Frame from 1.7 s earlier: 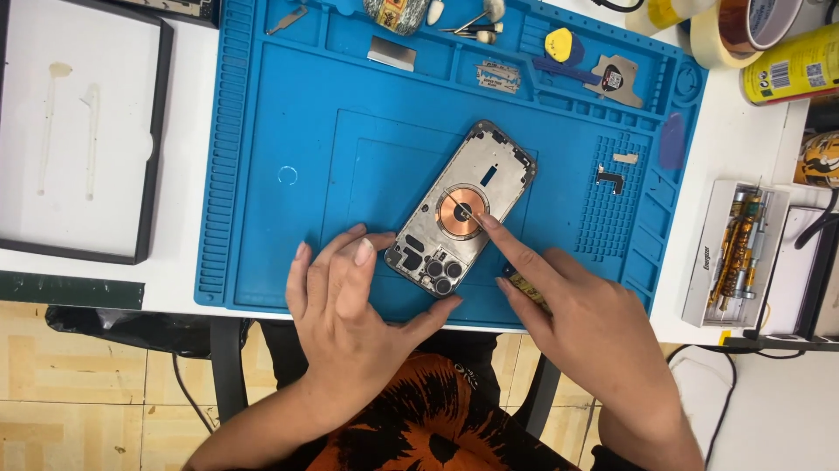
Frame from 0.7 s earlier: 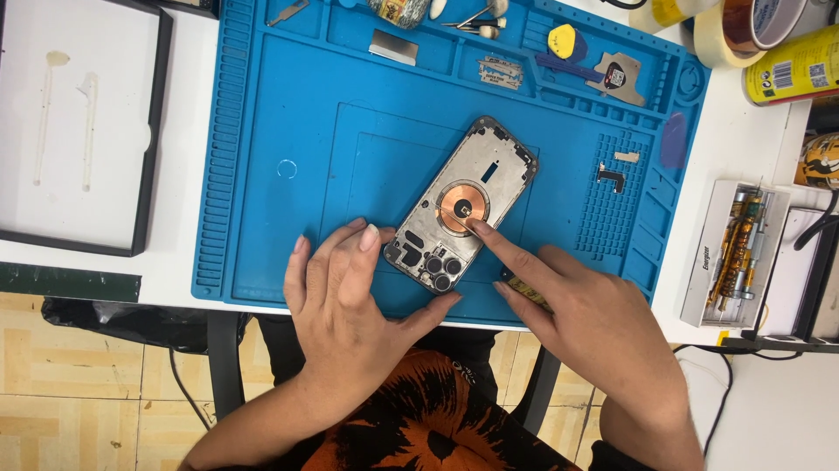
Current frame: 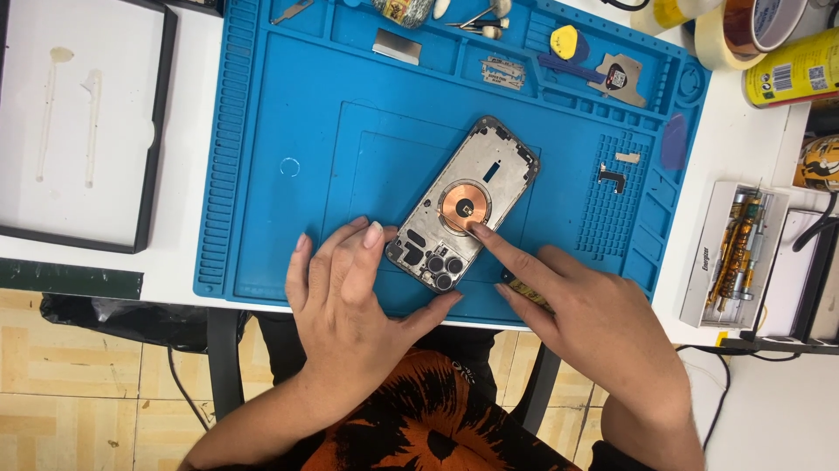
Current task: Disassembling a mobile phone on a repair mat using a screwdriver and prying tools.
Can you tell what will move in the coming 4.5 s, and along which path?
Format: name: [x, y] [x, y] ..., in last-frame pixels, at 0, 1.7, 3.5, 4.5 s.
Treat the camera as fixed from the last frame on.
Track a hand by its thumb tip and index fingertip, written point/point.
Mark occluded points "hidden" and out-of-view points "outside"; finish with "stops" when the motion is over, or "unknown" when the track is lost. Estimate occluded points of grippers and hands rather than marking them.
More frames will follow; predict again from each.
corded rotary tool with yellowish handle and thin metal rod: [520, 287] [516, 289] [519, 278] [511, 269]
left hand: [458, 283]/[373, 235] [134, 311]/[86, 291] unknown
right hand: [503, 295]/[483, 227] [501, 298]/[480, 230] [500, 290]/[484, 213] [494, 284]/[482, 209]

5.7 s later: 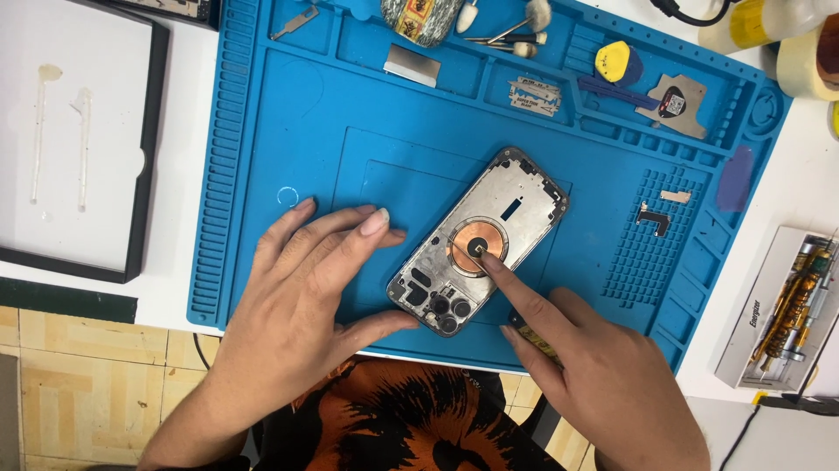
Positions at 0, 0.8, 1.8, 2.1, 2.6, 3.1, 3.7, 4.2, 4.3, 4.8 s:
corded rotary tool with yellowish handle and thin metal rod: [527, 332] [528, 322] [535, 325] [533, 328] [534, 328] [530, 333] [534, 348] [537, 355] stops
left hand: [417, 327]/[381, 224] [416, 324]/[389, 221] [419, 336]/[396, 230] [419, 339]/[393, 232] [420, 342]/[396, 236] [422, 345]/[396, 240] [421, 347]/[397, 226] [420, 351]/[398, 232] [421, 349]/[401, 231] [417, 342]/[407, 237]
right hand: [509, 342]/[494, 261] [504, 333]/[497, 243] [507, 335]/[502, 245] [507, 337]/[497, 248] [508, 338]/[501, 248] [509, 343]/[496, 260] [513, 357]/[495, 270] [512, 365]/[492, 278] stops

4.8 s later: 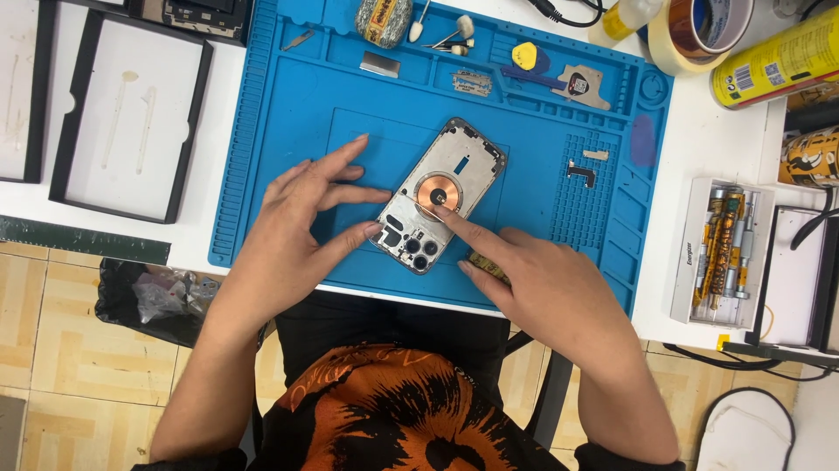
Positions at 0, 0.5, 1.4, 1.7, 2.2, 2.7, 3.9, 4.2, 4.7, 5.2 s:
corded rotary tool with yellowish handle and thin metal rod: [482, 263] [494, 260] [490, 265] [490, 268] [488, 267] [493, 356] [490, 359] [413, 345] [383, 434] [392, 465]
left hand: [380, 234]/[364, 141] [406, 213]/[399, 190] [393, 199]/[387, 195] [391, 195]/[388, 195] [387, 194]/[392, 198] [398, 318]/[400, 305] [144, 323]/[138, 338] [164, 305]/[153, 318] [318, 444]/[337, 355] [393, 431]/[411, 429]
right hand: [462, 271]/[440, 207] [471, 270]/[453, 202] [469, 274]/[451, 208] [468, 275]/[449, 208] [466, 277]/[449, 209] [469, 363]/[444, 300] [472, 338]/[456, 256] [403, 346]/[416, 244] [360, 453]/[438, 347] outside

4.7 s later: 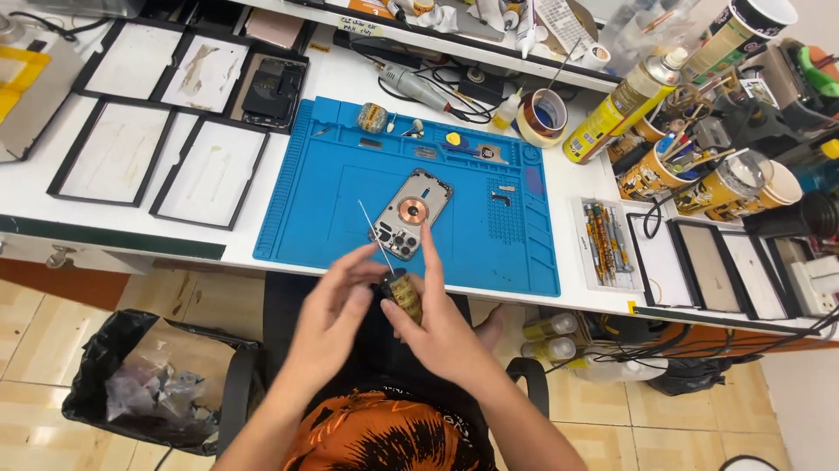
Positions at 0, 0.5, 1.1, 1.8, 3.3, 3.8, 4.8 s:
corded rotary tool with yellowish handle and thin metal rod: [400, 288] [407, 317] [365, 318] [372, 321] [416, 342] [414, 341] [399, 385]
single-edge steel razor blade: [371, 144] [371, 144] [371, 144] [366, 143] [432, 283] [434, 279] [543, 217]
left hand: [361, 290]/[366, 253] [407, 278]/[417, 293] [363, 283]/[374, 277] [379, 294]/[391, 287] [419, 310]/[440, 310] [418, 316]/[438, 324] [406, 336]/[420, 355]
right hand: [386, 302]/[428, 223] [354, 376]/[341, 350] [354, 191]/[362, 203] [364, 141]/[369, 141] [434, 277]/[431, 251] [433, 265]/[428, 268] [536, 198]/[535, 198]

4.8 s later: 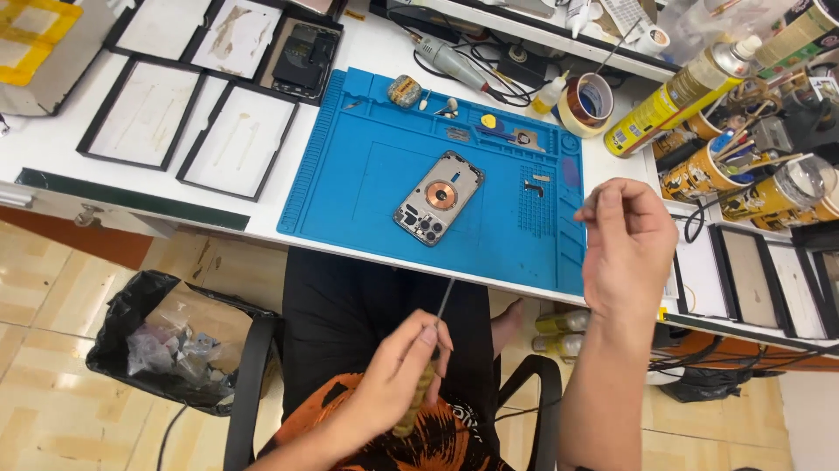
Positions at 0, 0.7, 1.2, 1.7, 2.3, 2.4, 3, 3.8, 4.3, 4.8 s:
corded rotary tool with yellowish handle and thin metal rod: [423, 372] [424, 356] [433, 326] [437, 340] hidden hidden hidden [425, 365] [424, 346] [408, 326]
single-edge steel razor blade: [589, 209] [445, 277] [447, 279] [451, 287] [452, 287] [452, 285] [453, 286] [454, 282] [393, 143] [371, 121]
left hand: [434, 322]/[447, 343] [435, 305]/[458, 296] [439, 285]/[454, 281] [452, 294]/[464, 310] [462, 278]/[460, 327] [460, 278]/[462, 325] [454, 286]/[457, 329] [449, 287]/[442, 331] [409, 269]/[441, 278] [376, 262]/[403, 263]
right hand: [588, 189]/[587, 190] [444, 262]/[439, 246] [460, 276]/[454, 264] [463, 281]/[452, 274] [461, 277]/[451, 273] [461, 275]/[450, 272] [461, 275]/[447, 271] [462, 271]/[450, 252] [398, 137]/[396, 131] [394, 163]/[383, 144]

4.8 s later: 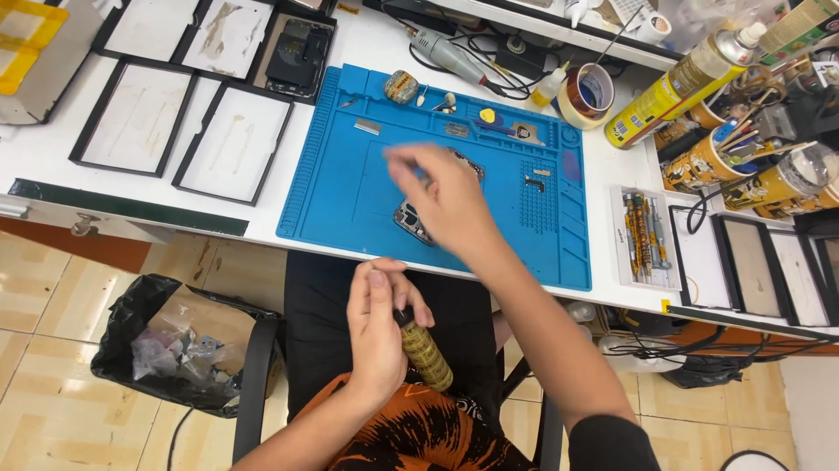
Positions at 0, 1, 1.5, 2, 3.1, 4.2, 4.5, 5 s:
corded rotary tool with yellowish handle and thin metal rod: [413, 335] [467, 370] [489, 270] [471, 218] [464, 216] stops
left hand: [378, 272]/[406, 272] [385, 359]/[400, 342] [275, 270]/[294, 251] [350, 217]/[378, 187] [356, 216]/[386, 193] stops
right hand: [393, 170]/[382, 151] [456, 389]/[444, 391] [473, 289]/[461, 245] [459, 233]/[447, 189] [457, 228]/[443, 187] [457, 232]/[436, 193] stops

